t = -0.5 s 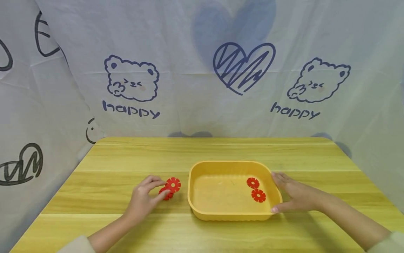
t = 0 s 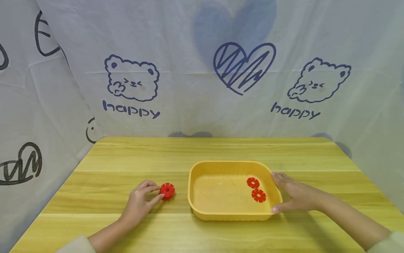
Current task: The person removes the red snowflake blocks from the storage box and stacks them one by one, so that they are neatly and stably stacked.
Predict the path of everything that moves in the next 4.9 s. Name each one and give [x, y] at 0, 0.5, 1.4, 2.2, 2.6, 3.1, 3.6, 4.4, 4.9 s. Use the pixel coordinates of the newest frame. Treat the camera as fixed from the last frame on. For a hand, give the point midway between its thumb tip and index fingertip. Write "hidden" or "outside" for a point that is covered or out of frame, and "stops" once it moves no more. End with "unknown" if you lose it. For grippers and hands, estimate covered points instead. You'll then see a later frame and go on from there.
left hand: [163, 189] [161, 189] [160, 189] [161, 188] [162, 188] [162, 189] [159, 184] [165, 174] [175, 170]

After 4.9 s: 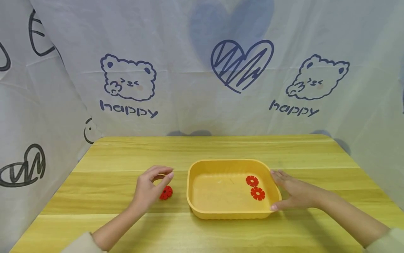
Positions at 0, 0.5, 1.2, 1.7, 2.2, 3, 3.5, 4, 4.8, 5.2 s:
left hand: [174, 170] [189, 169] [210, 170] [226, 172] [238, 175] [252, 178] [253, 184] [248, 189] [246, 191] [244, 192]

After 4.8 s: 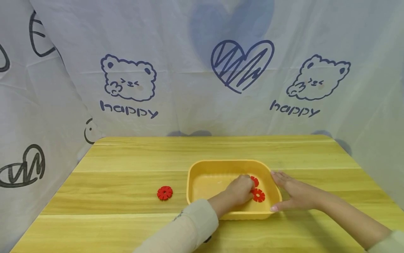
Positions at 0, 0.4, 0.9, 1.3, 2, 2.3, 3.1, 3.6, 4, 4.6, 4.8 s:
red snowflake block: [258, 195] [256, 196] [251, 198] [248, 198] [244, 193] [240, 193] [232, 188] [225, 186] [218, 186] [205, 187] [200, 187]
left hand: [246, 192] [245, 192] [242, 193] [241, 191] [236, 189] [232, 189] [224, 185] [219, 184] [212, 184] [199, 185] [194, 184]

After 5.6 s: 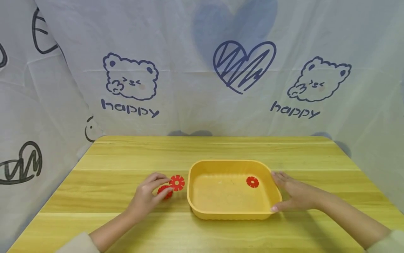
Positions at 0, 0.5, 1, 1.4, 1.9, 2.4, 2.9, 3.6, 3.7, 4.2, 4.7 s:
red snowflake block: [177, 183] [166, 184] [163, 187] [164, 190] stops
left hand: [172, 182] [161, 184] [158, 185] [159, 188] stops

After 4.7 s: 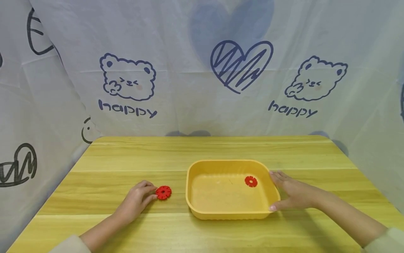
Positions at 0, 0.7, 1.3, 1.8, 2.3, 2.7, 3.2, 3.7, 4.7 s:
left hand: [159, 189] [160, 178] [175, 174] [192, 172] [206, 172] [215, 169] [226, 165] [235, 165] [246, 170]

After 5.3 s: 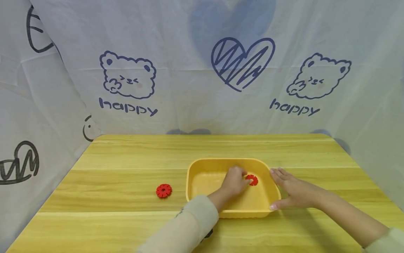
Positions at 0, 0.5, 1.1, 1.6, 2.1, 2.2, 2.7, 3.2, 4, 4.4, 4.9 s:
red snowflake block: [252, 180] [252, 181] [252, 182] [251, 184] [247, 185] [246, 185] [240, 185] [238, 182] [228, 182] [223, 182] [214, 182]
left hand: [244, 176] [242, 178] [243, 180] [241, 182] [236, 183] [235, 183] [233, 180] [232, 178] [222, 178] [216, 179] [207, 180]

